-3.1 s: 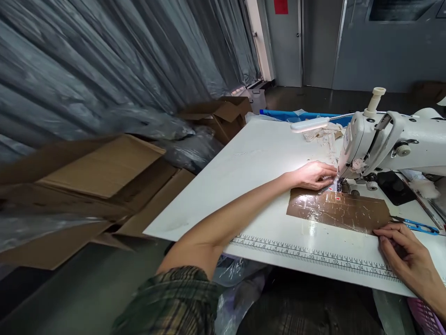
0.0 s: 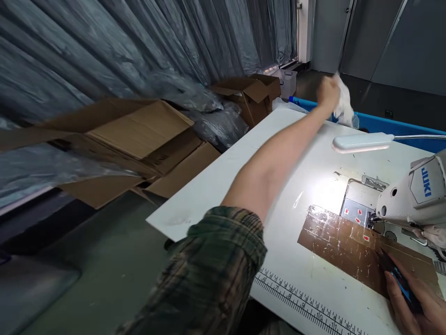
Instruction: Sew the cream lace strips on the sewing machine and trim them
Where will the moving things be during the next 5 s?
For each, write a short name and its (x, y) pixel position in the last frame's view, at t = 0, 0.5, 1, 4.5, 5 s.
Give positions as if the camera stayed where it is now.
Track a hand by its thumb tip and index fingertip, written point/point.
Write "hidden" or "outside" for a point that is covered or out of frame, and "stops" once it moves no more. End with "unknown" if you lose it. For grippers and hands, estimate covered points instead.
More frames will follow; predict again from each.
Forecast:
long cream lace strip: (343, 102) (215, 121) hidden hidden hidden
blue-handled thread snips: (399, 279) (397, 271) (396, 265) hidden hidden
clear plastic bag: hidden hidden hidden (252, 249) (265, 228)
left hand: (327, 55)/(326, 60) (213, 89)/(209, 86) (284, 193)/(288, 172) (225, 304)/(219, 298) (266, 247)/(259, 232)

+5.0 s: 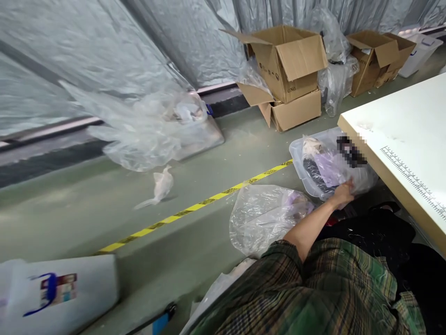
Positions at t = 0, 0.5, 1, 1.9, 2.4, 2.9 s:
clear plastic bag: (357, 181) (359, 210) (344, 201) (391, 209) (385, 254) (355, 264)
left hand: (361, 195)/(355, 181) (338, 216)/(336, 212) (322, 187)/(323, 179) (349, 155)/(370, 135) (426, 310)/(402, 320) (305, 211)/(319, 210)

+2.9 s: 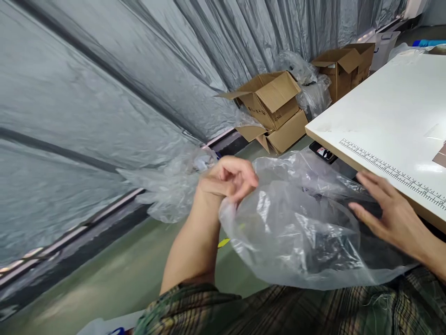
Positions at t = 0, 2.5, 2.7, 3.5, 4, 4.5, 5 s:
clear plastic bag: (307, 228) (298, 239) (299, 238) (354, 209) stops
bundle of cream lace pieces: hidden hidden (326, 211) outside outside outside outside
right hand: (350, 206)/(345, 181) (313, 212)/(317, 223) (332, 193)/(333, 197) outside unknown

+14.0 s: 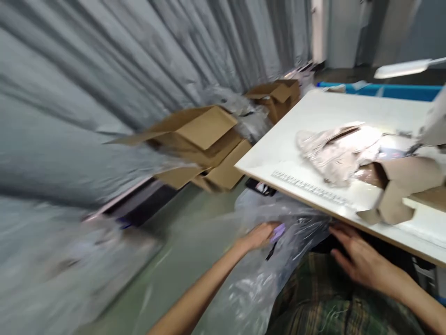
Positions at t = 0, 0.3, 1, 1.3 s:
clear plastic bag: (287, 241) (289, 239) (248, 241) (248, 241)
brown paper pattern piece: (401, 184) (401, 184) (391, 196) (381, 197)
purple paper ticket: (269, 241) (271, 251) hidden hidden
right hand: (339, 246)/(330, 228) (424, 266)/(396, 236) (410, 203)/(394, 190) (408, 214)/(400, 198)

